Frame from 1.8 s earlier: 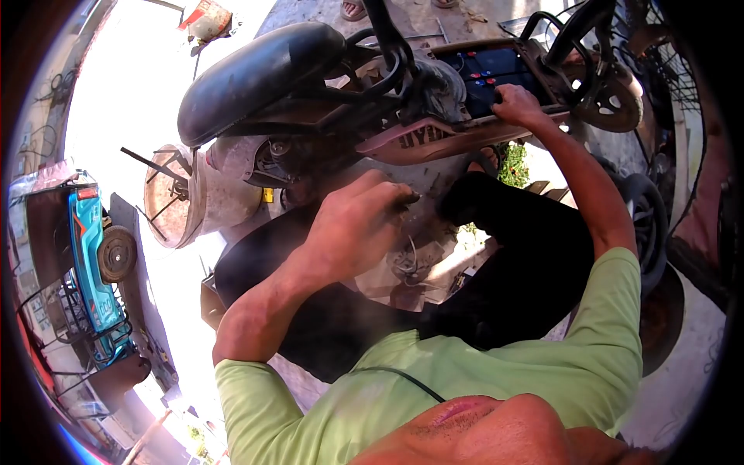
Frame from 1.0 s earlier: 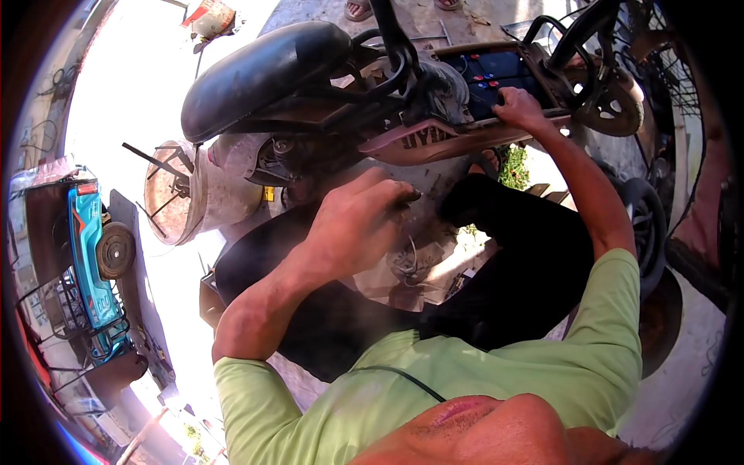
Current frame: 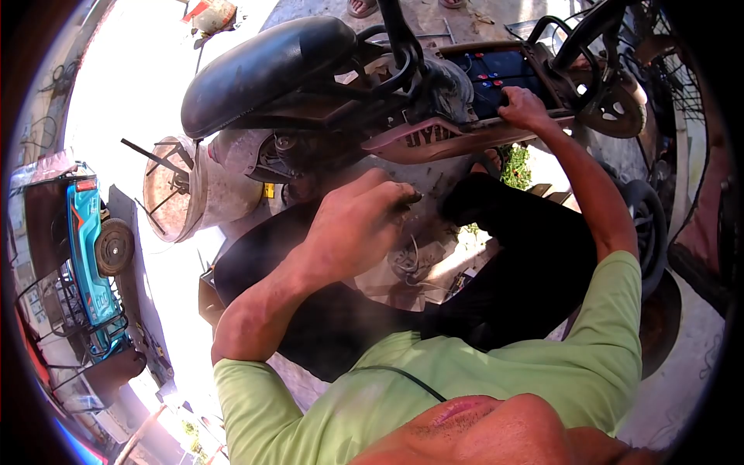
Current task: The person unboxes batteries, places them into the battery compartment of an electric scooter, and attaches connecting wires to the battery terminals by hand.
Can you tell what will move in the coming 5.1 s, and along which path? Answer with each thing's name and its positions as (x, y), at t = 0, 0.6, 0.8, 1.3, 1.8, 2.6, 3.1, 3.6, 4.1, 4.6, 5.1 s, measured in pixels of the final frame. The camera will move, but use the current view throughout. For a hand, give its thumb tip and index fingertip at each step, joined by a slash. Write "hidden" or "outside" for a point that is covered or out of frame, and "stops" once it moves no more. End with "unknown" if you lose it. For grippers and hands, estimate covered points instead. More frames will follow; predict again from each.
left hand: (384, 216)/(409, 192) (385, 216)/(407, 191) (383, 217)/(406, 192) (384, 218)/(409, 192) (391, 206)/(414, 178) (429, 152)/(440, 137) (478, 70)/(469, 65) (479, 62)/(477, 54) (476, 61)/(474, 58) stops
right hand: (501, 107)/(505, 100) (502, 108)/(509, 102) (503, 108)/(508, 101) (505, 80)/(512, 70) (489, 59)/(494, 49) (490, 61)/(496, 50) (492, 62)/(500, 52) (483, 58)/(490, 48) (486, 58)/(488, 47) (487, 53)/(487, 48) (487, 52)/(485, 49)

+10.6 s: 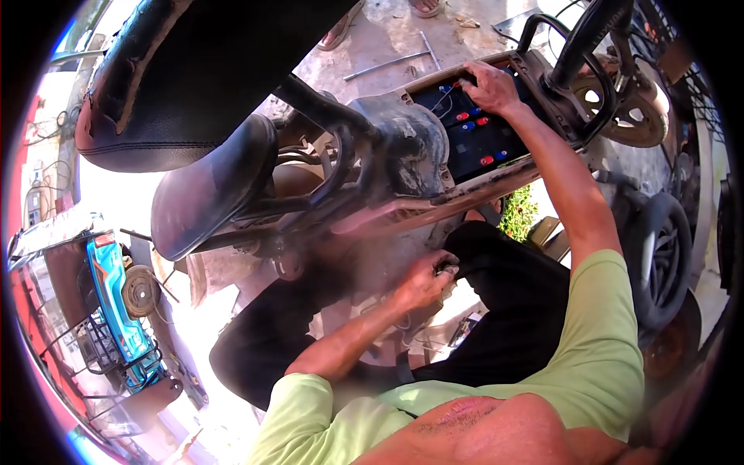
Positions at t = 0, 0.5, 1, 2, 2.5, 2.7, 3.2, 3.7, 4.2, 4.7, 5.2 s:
white wire with ring terminals: (443, 270) (441, 270) (432, 281) (359, 384) (351, 377) (348, 376) (330, 354) (314, 340) (333, 351) (435, 225) (462, 161)
left hand: (453, 271)/(454, 261) (448, 268)/(446, 259) (439, 285)/(437, 271) (346, 375)/(348, 358) (338, 375)/(342, 355) (350, 368)/(357, 351) (332, 356)/(340, 344) (318, 348)/(328, 331) (330, 357)/(341, 333) (352, 334)/(358, 314) (421, 177)/(425, 158)
right hand: (462, 82)/(465, 69) (463, 82)/(466, 70) (462, 82)/(466, 71) (368, 382)/(370, 364) (359, 376)/(356, 361) (368, 362)/(368, 348) (393, 319)/(389, 310) (374, 327)/(367, 317) (369, 331)/(371, 323) (466, 209)/(470, 191) (520, 97)/(521, 93)

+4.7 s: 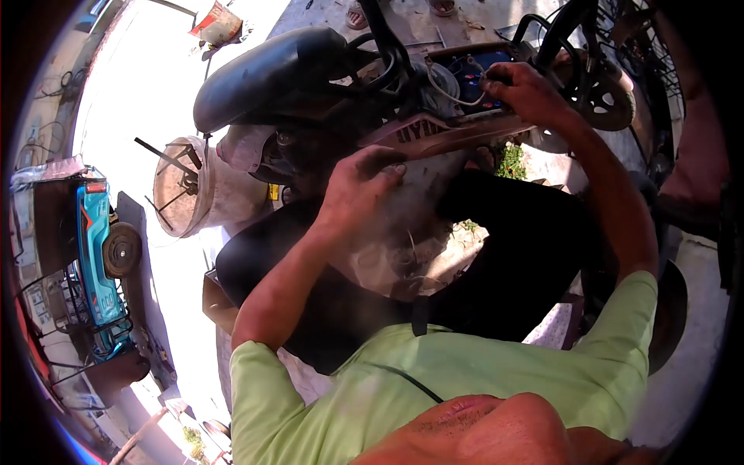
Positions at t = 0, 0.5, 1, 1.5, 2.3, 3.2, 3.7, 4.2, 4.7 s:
white wire with ring terminals: (462, 102) (475, 84) (483, 71) (490, 62) (492, 63) (495, 61) (486, 73) stops
left hand: (400, 167)/(402, 157) (450, 79)/(452, 71) (456, 57)/(453, 53) (458, 54)/(455, 50) (457, 54)/(453, 50) (458, 54)/(454, 50) (461, 62)/(458, 57) stops
right hand: (484, 84)/(484, 84) (512, 60)/(514, 60) (502, 57)/(505, 58) (503, 54)/(503, 57) (505, 60)/(504, 58) (501, 58)/(500, 58) (501, 60)/(498, 66) stops

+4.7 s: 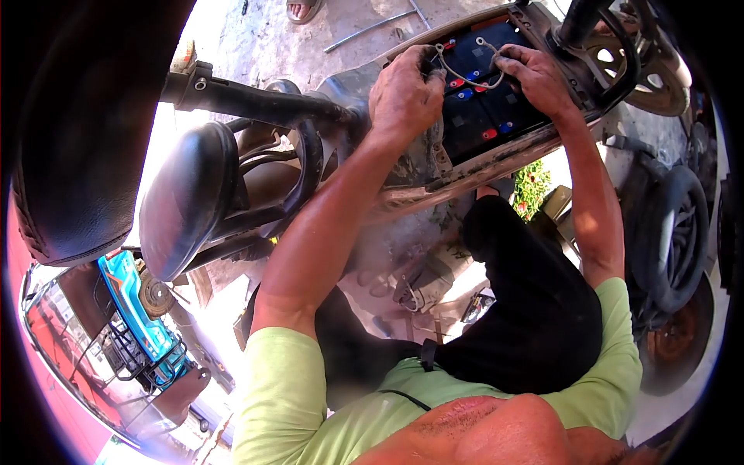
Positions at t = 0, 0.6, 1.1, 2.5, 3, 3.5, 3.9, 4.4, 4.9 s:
white wire with ring terminals: (480, 85) (500, 94) (500, 89) (497, 89) (498, 89) (500, 91) (503, 88) (495, 92) (495, 94)
left hand: (441, 77)/(430, 53) (450, 99)/(448, 75) (452, 103)/(452, 83) stops

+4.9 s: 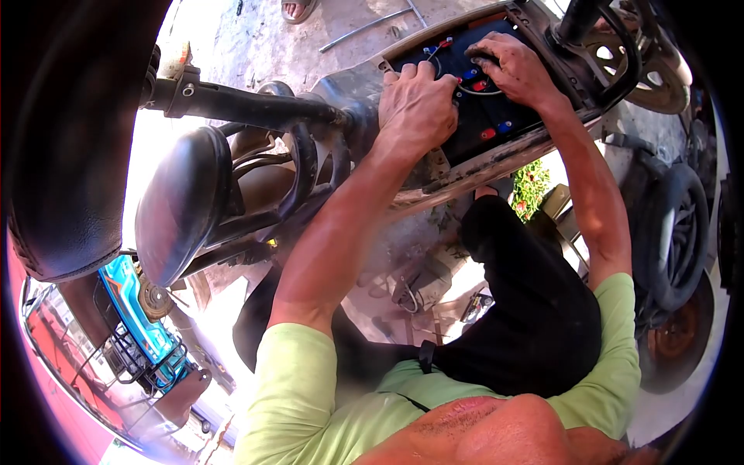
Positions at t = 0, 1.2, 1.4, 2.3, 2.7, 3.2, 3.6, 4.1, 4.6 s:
white wire with ring terminals: (493, 93) (499, 99) (498, 101) (503, 119) (490, 134) (483, 144) (489, 126) (491, 126) (479, 144)
right hand: (482, 58)/(474, 49) (487, 60)/(481, 50) (488, 59)/(484, 49) (509, 74)/(509, 69) (516, 97)/(516, 90) (521, 116)/(519, 105) (523, 107)/(517, 96) (513, 92)/(510, 80) (514, 112)/(507, 100)

